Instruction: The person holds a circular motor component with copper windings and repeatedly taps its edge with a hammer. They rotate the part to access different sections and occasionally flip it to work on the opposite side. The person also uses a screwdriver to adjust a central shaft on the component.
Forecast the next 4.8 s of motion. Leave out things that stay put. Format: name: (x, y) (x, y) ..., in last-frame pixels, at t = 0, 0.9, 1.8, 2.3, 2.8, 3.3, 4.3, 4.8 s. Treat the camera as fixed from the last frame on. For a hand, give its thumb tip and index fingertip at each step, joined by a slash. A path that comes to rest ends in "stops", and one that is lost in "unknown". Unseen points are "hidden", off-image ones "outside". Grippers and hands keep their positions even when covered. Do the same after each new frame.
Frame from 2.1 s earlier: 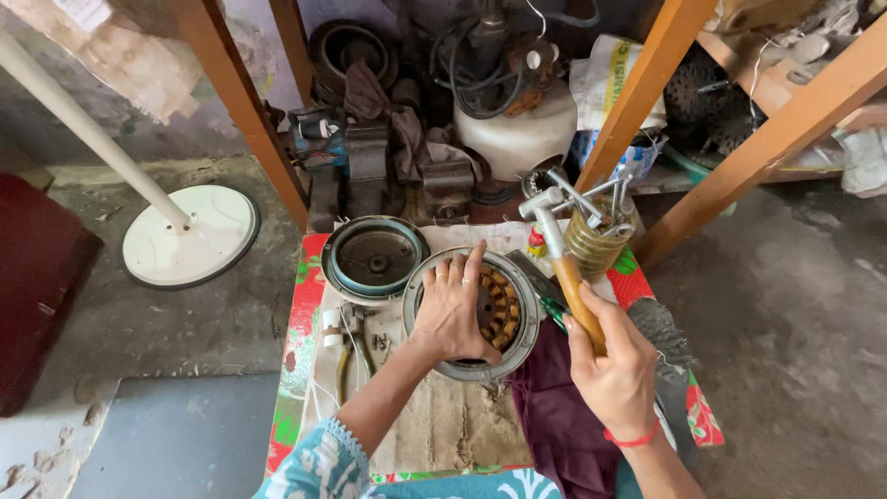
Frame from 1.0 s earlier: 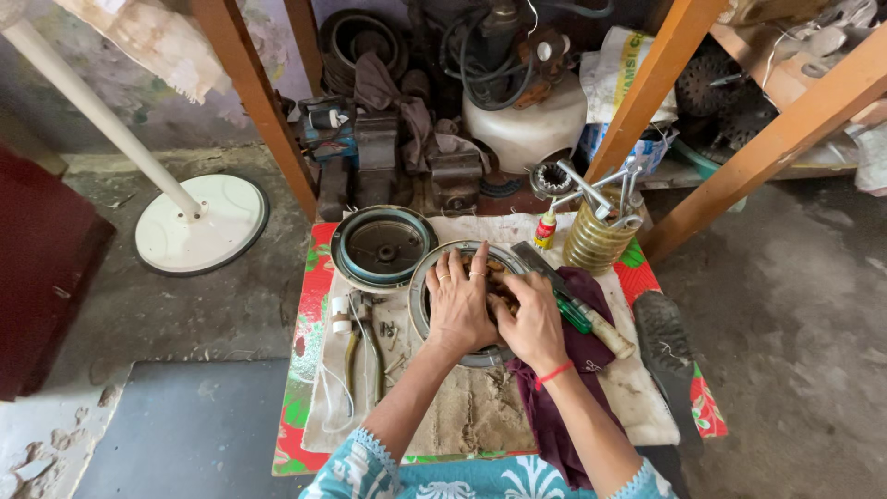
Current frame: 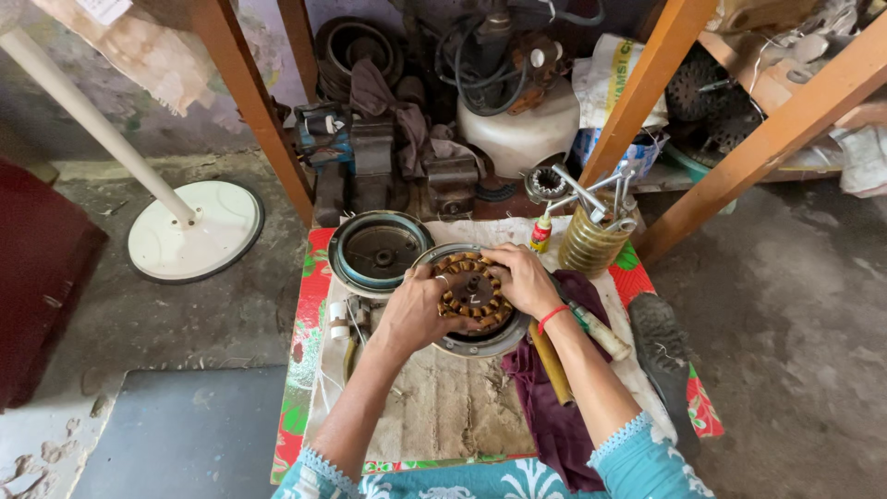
round motor housing with copper windings: (470, 297) (485, 307) (481, 308) (471, 310) (454, 310) (464, 307) (460, 304) (459, 294)
hammer with wooden handle: (549, 360) (549, 360) (549, 360) (549, 360) (531, 326) (533, 333) (560, 366) (593, 337)
left hand: (473, 330)/(465, 278) (477, 341)/(449, 262) (493, 362)/(467, 257) (495, 361)/(459, 266) (481, 359)/(441, 267) (499, 345)/(453, 250) (492, 333)/(448, 240) (490, 321)/(447, 215)
right hand: (496, 272)/(484, 253) (477, 254)/(468, 247) (515, 296)/(506, 267) (538, 300)/(533, 272) (530, 336)/(539, 325) (529, 342)/(544, 328) (560, 380)/(566, 342) (588, 355)/(602, 321)

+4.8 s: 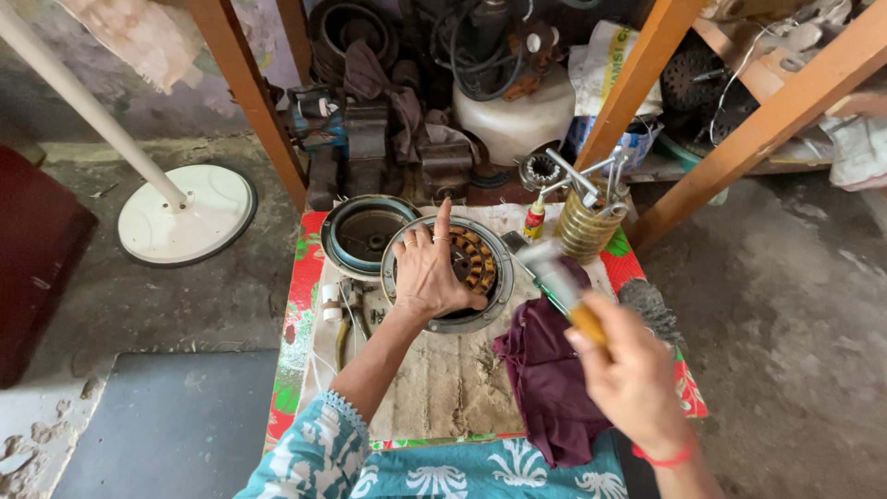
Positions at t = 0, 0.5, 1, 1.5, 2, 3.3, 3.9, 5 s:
hammer with wooden handle: (577, 308) (601, 323) (552, 317) (536, 345) (530, 360) (548, 347) (541, 299) (537, 297)
left hand: (480, 301)/(437, 195) (472, 307)/(435, 200) (471, 310)/(448, 206) (497, 318)/(453, 223) (469, 325)/(480, 242) (476, 314)/(484, 239) (478, 323)/(461, 222) (484, 322)/(490, 238)
right hand: (574, 333)/(589, 299) (585, 338)/(607, 305) (545, 339)/(556, 311) (534, 366)/(542, 335) (524, 380)/(533, 353) (535, 363)/(544, 335) (538, 322)/(548, 290) (537, 319)/(543, 290)

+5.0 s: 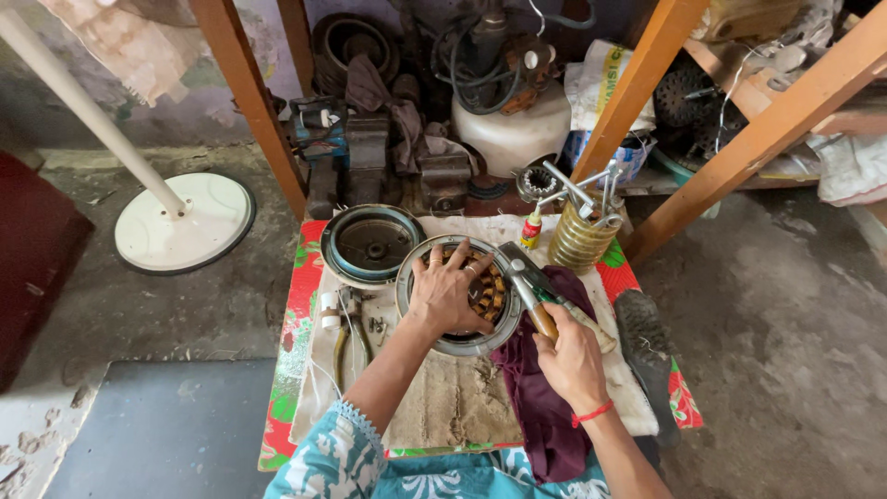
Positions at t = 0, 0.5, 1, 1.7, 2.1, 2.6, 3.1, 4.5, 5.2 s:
hammer with wooden handle: (539, 313) (536, 310) (540, 308) (554, 283) (570, 278) (530, 306) (538, 300) (581, 340) (581, 340)
left hand: (485, 337)/(491, 254) (488, 340)/(474, 246) (490, 330)/(474, 235) (483, 330)/(467, 217) (477, 327)/(454, 213) (478, 332)/(448, 220) (483, 337)/(448, 226) (413, 289)/(457, 279) unknown
right hand: (538, 335)/(544, 306) (536, 331)/(545, 310) (535, 326)/(549, 311) (555, 304)/(568, 282) (565, 306)/(582, 290) (532, 326)/(542, 310) (542, 312)/(553, 298) (525, 334)/(533, 321) (520, 329)/(534, 315)

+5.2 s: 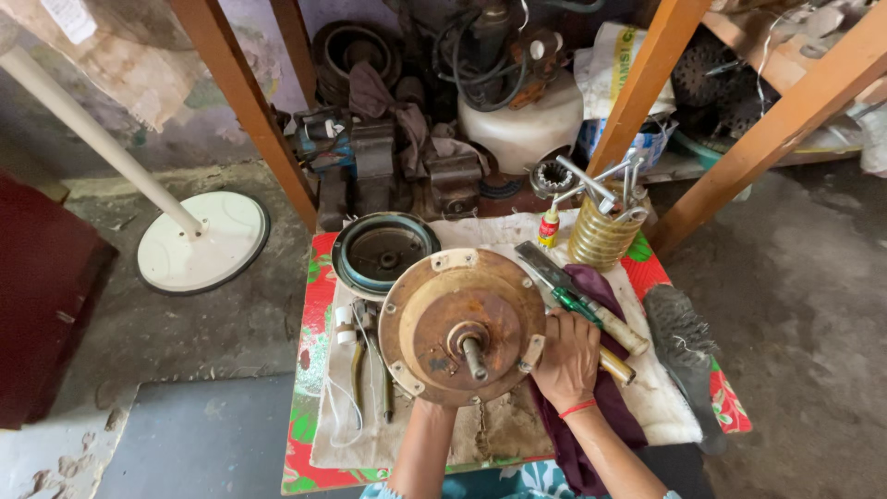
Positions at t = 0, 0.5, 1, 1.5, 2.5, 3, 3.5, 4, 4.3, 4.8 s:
round motor housing with copper windings: hidden hidden hidden (455, 317) (471, 324) (486, 332) (494, 332) (478, 323) stops
right hand: (535, 331)/(549, 316) (529, 333)/(546, 313) (526, 334)/(548, 318) (546, 332)/(549, 312) (545, 329)/(550, 313) (550, 295)/(543, 322) (554, 289)/(546, 312) (541, 289)/(539, 311) (536, 291)/(531, 311) (559, 287)/(559, 275)

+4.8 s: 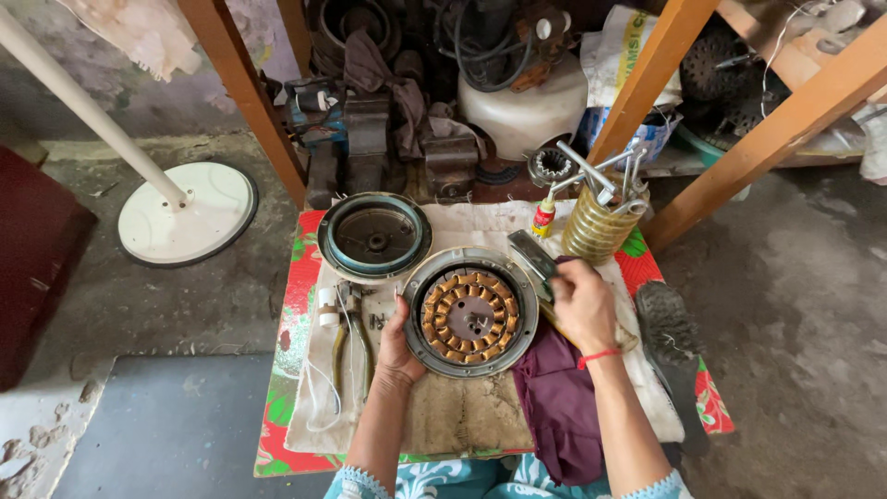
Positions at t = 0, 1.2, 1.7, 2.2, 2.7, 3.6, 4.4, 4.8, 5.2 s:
small yellow bottle with red label: (543, 216) (543, 216) (543, 216) (543, 216) (543, 216) (543, 216) (543, 216) (571, 235) (594, 250)
left hand: (397, 298)/(437, 289) (408, 300)/(428, 279) (402, 297)/(439, 289) (401, 297)/(439, 289) (401, 296)/(438, 287) (405, 299)/(439, 287) (429, 326)/(397, 300) (428, 322)/(399, 297) (432, 319)/(401, 295)
right hand: (558, 281)/(559, 269) (524, 308)/(542, 291) (539, 310)/(543, 290) (527, 375)/(561, 348) (556, 362)/(557, 351) (614, 334)/(612, 324) (573, 291)/(563, 309) (542, 198)/(548, 198) (539, 217)/(546, 204)

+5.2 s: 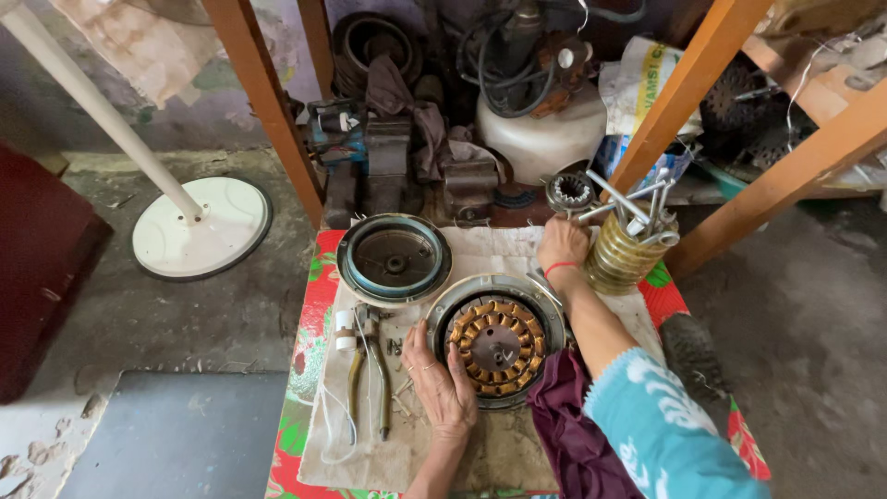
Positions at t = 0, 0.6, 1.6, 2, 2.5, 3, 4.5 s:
round motor housing with copper windings: (495, 341) (495, 341) (495, 341) (495, 341) (495, 341) (496, 340) (489, 294)
small yellow bottle with red label: (633, 286) (647, 296) stops
left hand: (452, 346)/(420, 320) (470, 355)/(426, 329) (539, 401)/(459, 334) (515, 427)/(525, 300) (519, 408)/(536, 302) (522, 409)/(534, 311) (534, 331)/(510, 242)
right hand: (555, 239)/(561, 225) (615, 297)/(638, 285) (584, 368)/(591, 360) (588, 369)/(594, 363) (591, 370)/(593, 364) (569, 387)/(591, 358) (549, 323)/(522, 329)

